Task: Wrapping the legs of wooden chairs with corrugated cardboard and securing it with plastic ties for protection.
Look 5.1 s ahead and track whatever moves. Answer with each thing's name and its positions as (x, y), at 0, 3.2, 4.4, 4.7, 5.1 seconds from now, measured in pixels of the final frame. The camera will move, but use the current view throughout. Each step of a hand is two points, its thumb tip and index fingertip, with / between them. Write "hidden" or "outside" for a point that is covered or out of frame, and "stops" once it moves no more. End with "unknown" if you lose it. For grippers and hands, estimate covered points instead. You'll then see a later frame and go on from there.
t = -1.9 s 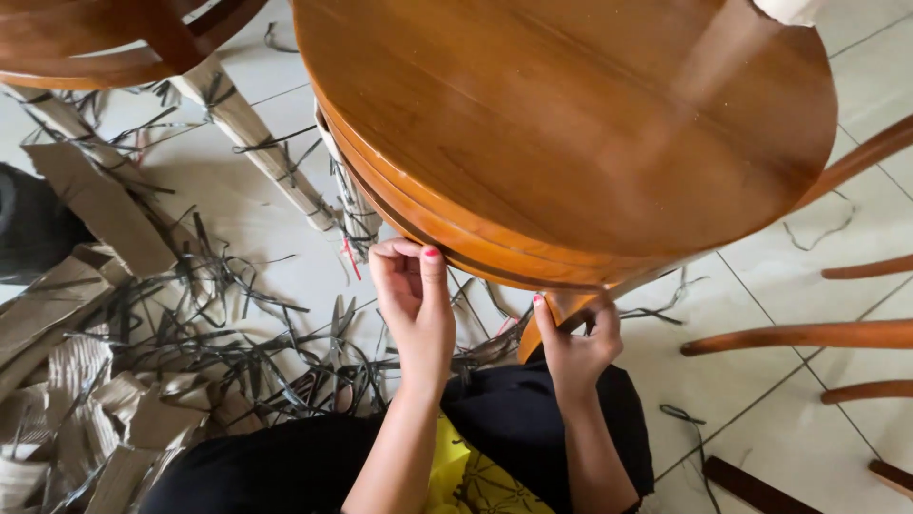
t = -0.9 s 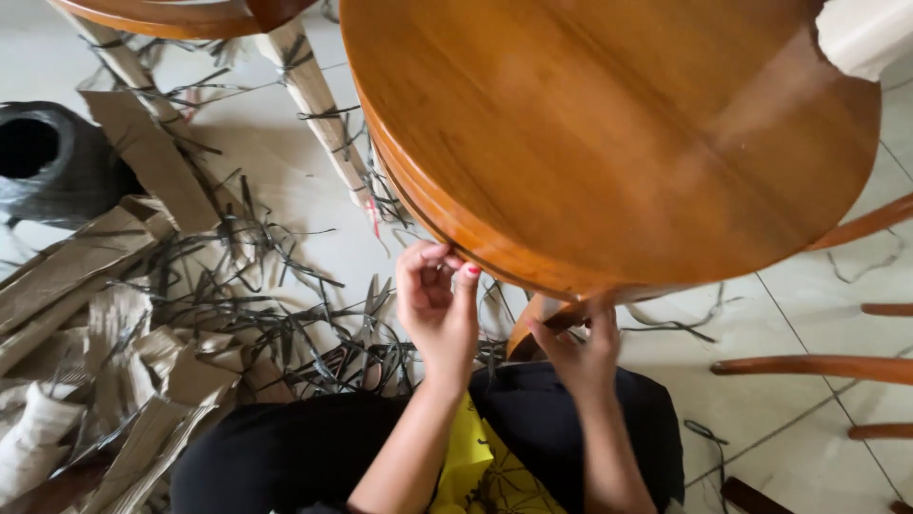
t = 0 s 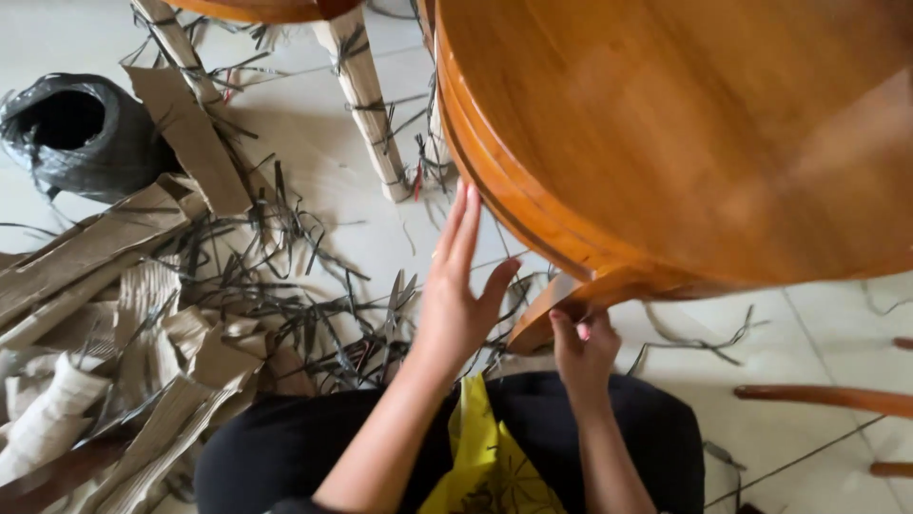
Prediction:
round-seat wooden chair: (678, 143) (741, 166) stops
corrugated cardboard strip: hidden (303, 320) (698, 321) (661, 307) (642, 303)
black plastic tie: hidden (248, 346) hidden hidden (715, 306)
left hand: (515, 258)/(465, 186) (492, 415)/(497, 420) (686, 342)/(693, 308) (645, 296)/(622, 275) (633, 305)/(611, 255)
right hand: (551, 311)/(569, 307) (377, 287)/(383, 286) (665, 328)/(695, 313) (658, 291)/(691, 308) (683, 320)/(713, 297)

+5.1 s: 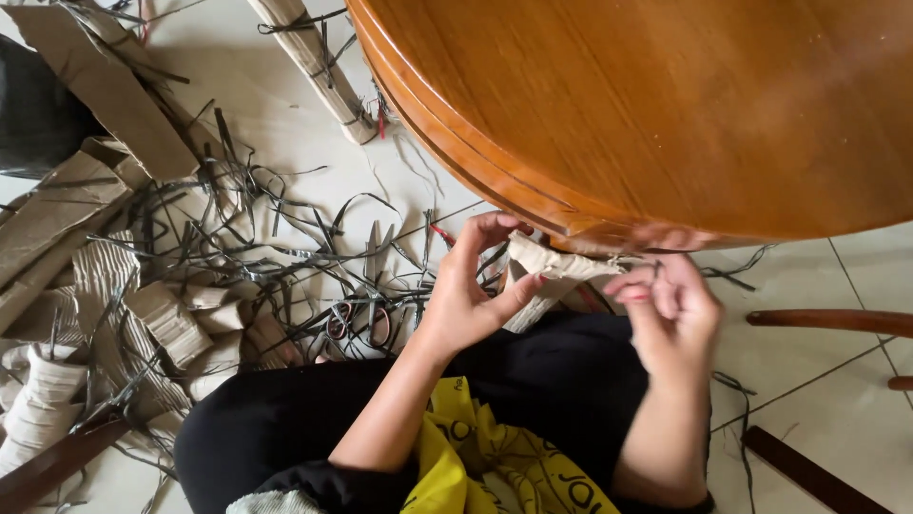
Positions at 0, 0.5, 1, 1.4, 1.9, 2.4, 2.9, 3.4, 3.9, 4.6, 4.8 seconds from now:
corrugated cardboard strip: (549, 274) (556, 277) (567, 276) (578, 268) (584, 268) (577, 269) (559, 256) (542, 257) (553, 249) (568, 251) (563, 246)
black plastic tie: (642, 266) (678, 337) (650, 297) (565, 261) (482, 225) (497, 251) (533, 247) (523, 228) (573, 280) (621, 295) (613, 287)
left hand: (540, 278)/(514, 224) (538, 295)/(507, 220) (548, 261)/(524, 241) (563, 269)/(521, 241) (564, 274)/(527, 232) (560, 265)/(526, 249) (495, 246)/(506, 239) (471, 246)/(480, 245) (578, 359)/(612, 350) (559, 286)/(585, 278) (567, 276)/(585, 267)
right hand: (610, 283)/(640, 255) (685, 331)/(666, 295) (660, 276)/(671, 249) (624, 247)/(612, 257) (633, 259)/(637, 251) (621, 255)/(666, 214) (575, 251)/(609, 260) (556, 238)/(543, 229) (565, 243)/(583, 238) (601, 277)/(596, 279) (627, 298)/(661, 279)

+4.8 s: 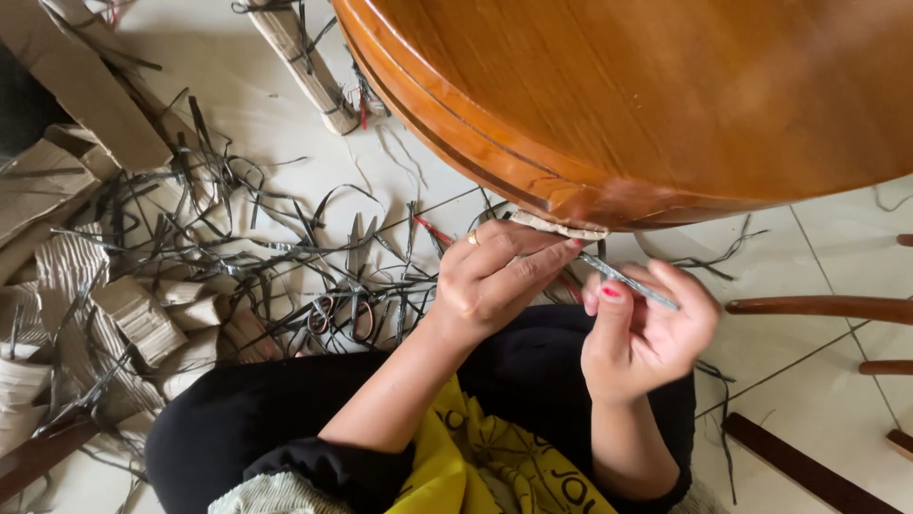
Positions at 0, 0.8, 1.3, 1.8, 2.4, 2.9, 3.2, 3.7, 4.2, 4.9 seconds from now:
black plastic tie: (606, 268) (599, 256) (563, 257) (562, 270) (573, 266) (573, 255) (574, 254) (546, 267) (596, 253) (601, 299)
left hand: (561, 257)/(578, 248) (570, 261)/(585, 259) (572, 259)/(572, 249) (556, 259)/(535, 270) (546, 297)/(547, 287) (520, 255)/(545, 277) (513, 274)/(545, 277) (549, 261)/(548, 255) (581, 266)/(599, 259) (613, 279)/(611, 274)
right hand: (620, 281)/(653, 261) (585, 273)/(625, 256) (582, 243)/(576, 261) (579, 265)/(574, 275) (586, 276)/(587, 276) (598, 242)/(613, 254) (623, 224)/(621, 249) (613, 230)/(608, 227) (622, 230)/(612, 229) (630, 238)/(627, 233)

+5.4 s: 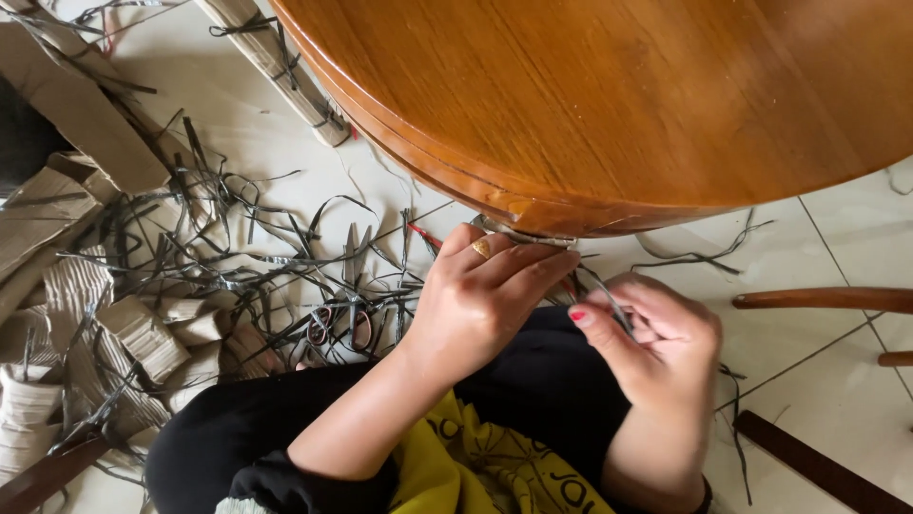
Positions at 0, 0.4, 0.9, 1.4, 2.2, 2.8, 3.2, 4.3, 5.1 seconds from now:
black plastic tie: (592, 283) (588, 279) (561, 278) (570, 266) (564, 268) (559, 262) stops
black plastic tie: hidden hidden hidden hidden hidden hidden hidden (419, 310) (399, 306)
left hand: (559, 256)/(574, 250) (553, 274)/(567, 253) (550, 278)/(566, 266) (529, 314)/(555, 269) (552, 267)/(543, 247) (533, 256)/(520, 281) (518, 256)/(509, 297) (520, 483)/(520, 483) (501, 470)/(504, 461)
right hand: (574, 310)/(584, 304) (567, 304)/(577, 292) (584, 270)/(582, 268) (575, 300)/(573, 280) (577, 285)/(572, 262) (570, 270)/(570, 275) (590, 265)/(587, 276) (442, 324)/(446, 323) (418, 311)/(410, 302)

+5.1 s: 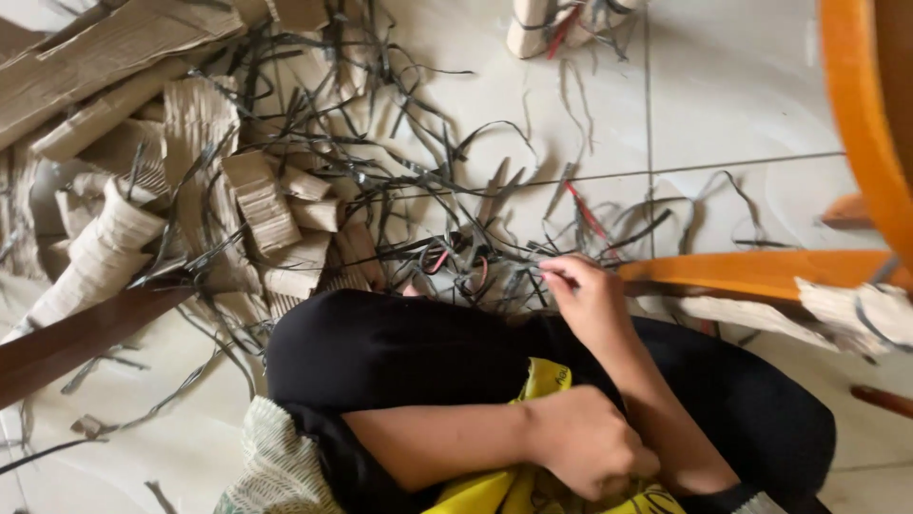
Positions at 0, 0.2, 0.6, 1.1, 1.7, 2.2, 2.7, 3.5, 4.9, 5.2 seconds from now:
corrugated cardboard strip: (813, 317) (813, 317) (813, 317) (813, 317) (834, 317) (824, 317) (868, 320) stops
black plastic tie: (528, 266) (581, 322) (784, 368) (892, 325) (794, 304) (775, 306) (728, 287) (723, 297) (832, 367) (805, 357)
left hand: (621, 480)/(621, 470) (618, 464)/(612, 450) (611, 425)/(605, 422) (720, 351)/(703, 289) (716, 282)/(691, 248) (705, 295)/(701, 238) (692, 283)/(694, 259) (746, 344)/(719, 332) (822, 358)/(814, 360) (806, 347)/(824, 352)
right hand: (548, 278)/(545, 267) (629, 319)/(629, 309) (790, 370)/(801, 369) outside (849, 289)/(846, 281) (795, 273)/(783, 285) (746, 311)/(770, 310) (725, 269)/(745, 328) (842, 364)/(838, 336) (806, 355)/(810, 355)

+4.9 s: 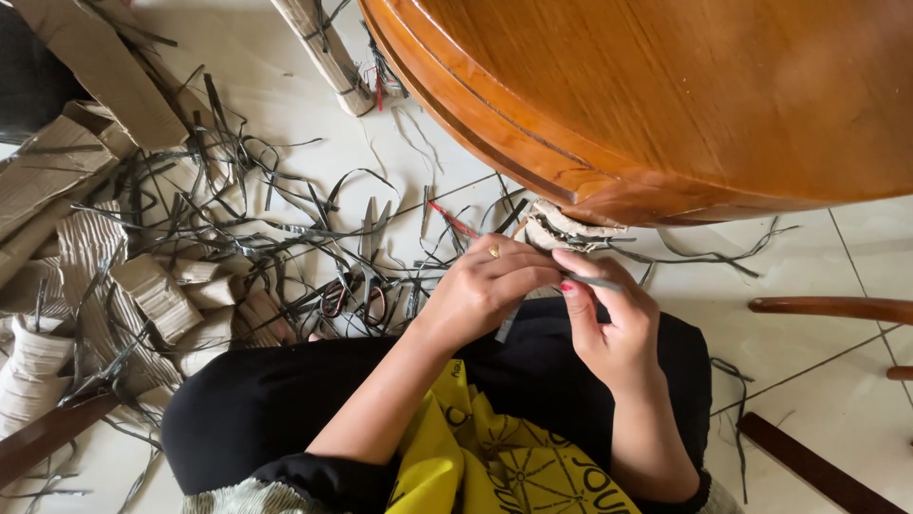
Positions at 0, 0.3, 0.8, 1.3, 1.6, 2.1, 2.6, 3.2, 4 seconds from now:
black plastic tie: (564, 278) (553, 278) (547, 269) (552, 275) (521, 266) (530, 250) (539, 257) (558, 275) (527, 252)
left hand: (543, 272)/(558, 278) (542, 269)/(555, 269) (533, 281)/(546, 293) (537, 290)/(541, 288) (512, 239)/(530, 252) (481, 207)/(493, 210) (530, 250)/(527, 232) (532, 257)/(535, 257) (527, 256)/(529, 260)
right hand: (567, 274)/(556, 253) (559, 277)/(557, 276) (562, 245)/(564, 255) (553, 278)/(547, 268) (522, 295)/(512, 291) (557, 285)/(557, 291) (561, 264)/(560, 274) (520, 308)/(519, 312) (536, 259)/(534, 268)

